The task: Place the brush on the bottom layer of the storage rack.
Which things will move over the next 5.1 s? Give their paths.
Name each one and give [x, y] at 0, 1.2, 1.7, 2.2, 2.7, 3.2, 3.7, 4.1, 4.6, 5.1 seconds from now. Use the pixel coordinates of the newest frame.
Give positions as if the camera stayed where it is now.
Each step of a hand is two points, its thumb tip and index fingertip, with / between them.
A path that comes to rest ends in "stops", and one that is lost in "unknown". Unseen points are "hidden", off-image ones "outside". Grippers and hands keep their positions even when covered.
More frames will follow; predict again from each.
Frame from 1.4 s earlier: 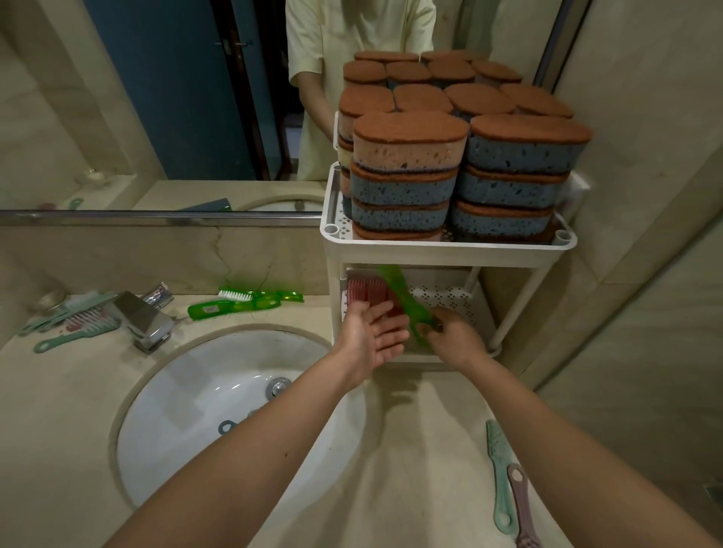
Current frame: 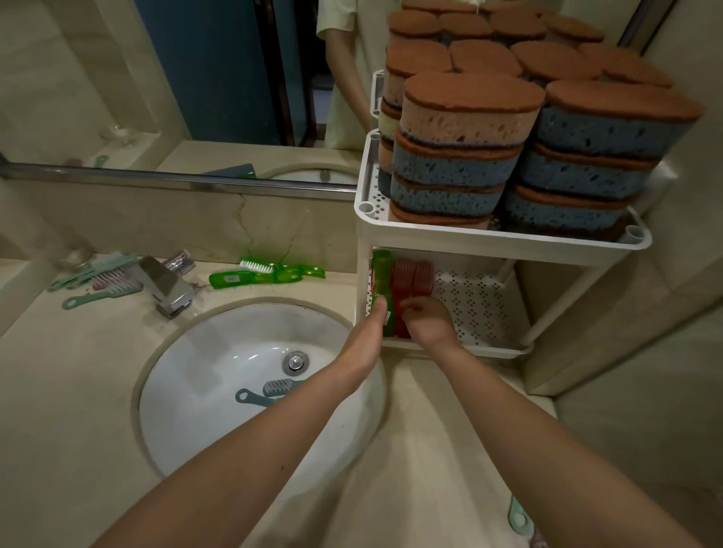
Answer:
translucent green brush: [249, 278] [249, 278] [251, 279] [260, 309] [268, 353] [297, 378] [383, 377] [419, 368] [417, 326] [403, 308]
translucent green brush: [284, 270] [284, 270] [272, 275] [276, 297] [298, 340] [341, 387] [402, 387] [449, 382] [447, 336] [424, 298]
left hand: [382, 296]/[389, 304] [235, 294]/[240, 285] [236, 289]/[235, 260] [234, 314]/[246, 287] [228, 364]/[247, 351] [282, 400]/[282, 408] [384, 395]/[394, 394] [428, 362]/[437, 378] [430, 326]/[432, 330] [408, 315]/[408, 311]
right hand: [406, 315]/[392, 311] [267, 282]/[275, 265] [274, 284]/[273, 268] [268, 310]/[278, 297] [276, 317]/[294, 323] [335, 373]/[339, 367] [400, 396]/[404, 377] [477, 386]/[449, 371] [462, 332]/[447, 322] [424, 319]/[430, 313]

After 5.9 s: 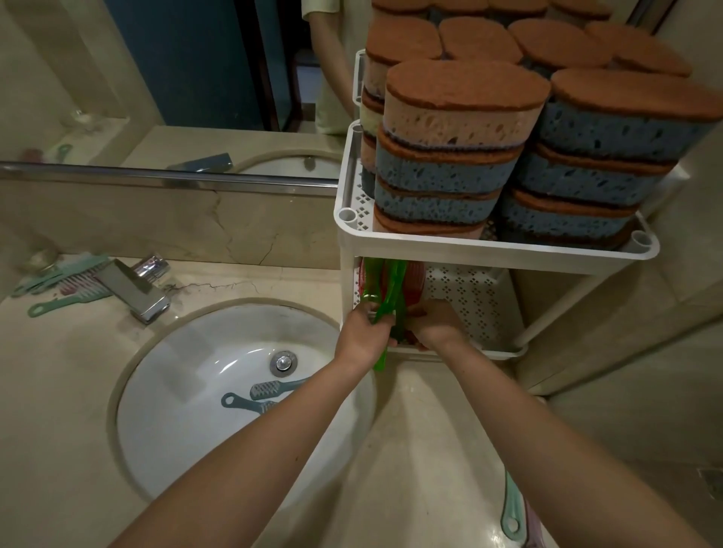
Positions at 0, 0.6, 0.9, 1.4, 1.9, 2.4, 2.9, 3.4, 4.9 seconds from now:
translucent green brush: [391, 305] [390, 308] [400, 312] [420, 305] [436, 299] [443, 302] [426, 300] [419, 299] [428, 319]
left hand: [392, 315]/[384, 305] [391, 314]/[390, 309] [382, 311]/[389, 304] [399, 288]/[405, 280] [414, 328]/[418, 294] [421, 335]/[422, 293] [407, 335]/[412, 290] [412, 340]/[411, 310] [465, 482]/[488, 468]
right hand: [400, 322]/[396, 328] [408, 321]/[400, 323] [420, 316]/[416, 330] [413, 322]/[416, 324] [435, 304]/[437, 310] [442, 309]/[444, 312] [427, 314]/[429, 322] [433, 319]/[424, 328] [536, 485]/[541, 465]

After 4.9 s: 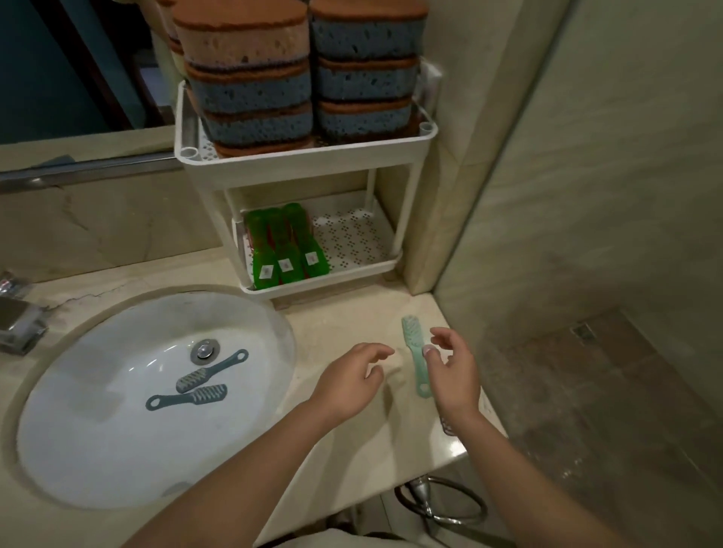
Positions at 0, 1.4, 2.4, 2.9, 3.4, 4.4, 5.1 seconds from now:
mint green brush: [417, 355] [300, 343] outside outside outside outside [104, 359]
mint green brush: outside outside outside outside outside outside [133, 359]
left hand: [378, 365]/[393, 349] [302, 336]/[311, 344] outside outside outside outside [105, 369]/[124, 372]
right hand: [430, 348]/[429, 332] [320, 372]/[317, 381] outside outside outside outside [153, 342]/[139, 351]

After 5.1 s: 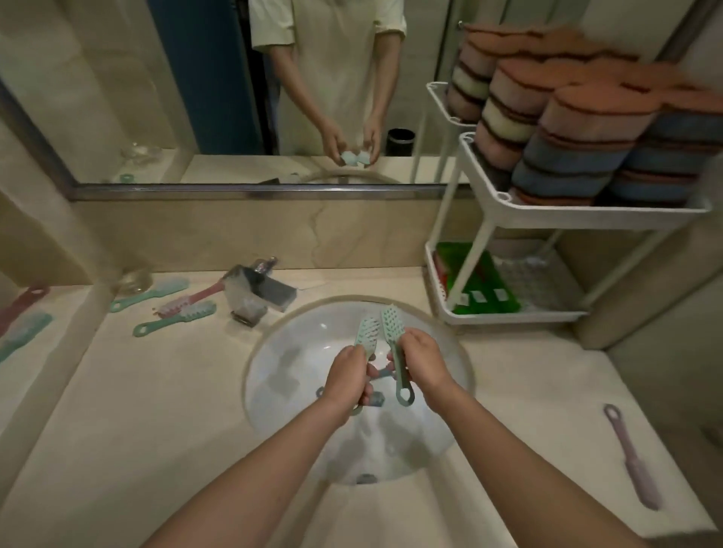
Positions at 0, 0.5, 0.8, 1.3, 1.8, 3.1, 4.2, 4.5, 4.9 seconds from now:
mint green brush: [365, 348] [505, 349] [535, 321] [526, 279] [526, 284] [516, 276] stops
mint green brush: [398, 354] [540, 350] [568, 323] [545, 282] [541, 287] [535, 275] stops
left hand: [361, 357]/[371, 363] [501, 349]/[515, 358] [536, 318]/[541, 309] [538, 279]/[534, 268] [531, 289]/[524, 275] [532, 310]/[536, 297] [209, 345]/[224, 338] [165, 342]/[171, 327] [176, 328]/[175, 310]
right hand: [405, 343]/[395, 348] [544, 336]/[535, 344] [568, 320]/[557, 315] [556, 278]/[537, 275] [556, 282]/[538, 282] [556, 290]/[544, 291] [244, 331]/[236, 326] [189, 325]/[193, 305] [200, 312]/[206, 296]

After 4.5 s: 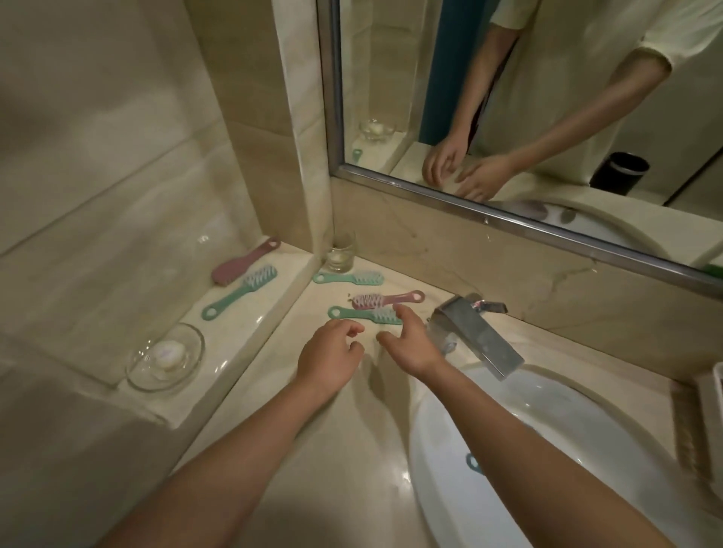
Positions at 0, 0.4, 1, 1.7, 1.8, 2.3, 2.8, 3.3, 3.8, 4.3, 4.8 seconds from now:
teal green brush: [365, 314] [365, 314] [365, 322] [362, 326] [359, 310] [331, 288] [331, 291] [346, 299] [484, 402] outside outside
mint green brush: [349, 278] [349, 278] [349, 278] [349, 278] [349, 278] [355, 277] [353, 276] [383, 286] [521, 409] outside outside
left hand: [355, 342]/[362, 327] [358, 322]/[360, 302] [357, 328]/[361, 306] [359, 334]/[359, 324] [354, 322]/[353, 319] [337, 295]/[330, 295] [336, 298]/[328, 297] [350, 303]/[347, 304] [472, 412]/[480, 419] outside outside
right hand: [380, 334]/[386, 311] [382, 316]/[389, 298] [379, 335]/[383, 313] [370, 332]/[374, 316] [361, 312]/[366, 298] [371, 279]/[369, 270] [360, 287]/[369, 280] [381, 314]/[378, 313] [500, 449]/[501, 434] outside outside

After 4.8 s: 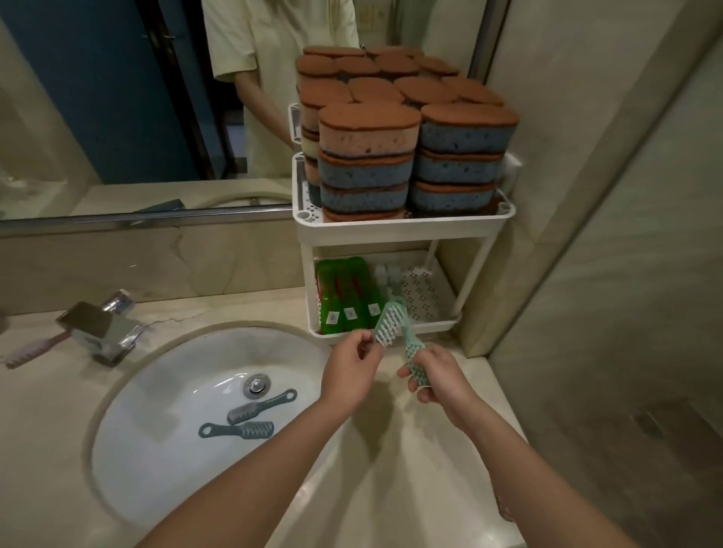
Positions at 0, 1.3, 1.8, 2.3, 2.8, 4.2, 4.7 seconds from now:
teal green brush: [382, 334] [393, 285] [398, 287] [415, 278] [414, 281] [412, 289] [415, 288]
mint green brush: [411, 342] [417, 282] [413, 285] [425, 276] [425, 282] [426, 275] [430, 281]
left hand: [383, 340]/[384, 340] [389, 288]/[388, 283] [394, 289]/[400, 281] [410, 288]/[422, 286] [409, 277]/[420, 279] [409, 296]/[412, 274] [402, 300]/[410, 294]
right hand: [415, 359]/[409, 354] [425, 286]/[417, 279] [419, 280]/[407, 280] [427, 290]/[417, 288] [429, 296]/[422, 292] [411, 287]/[413, 277] [418, 298]/[413, 281]

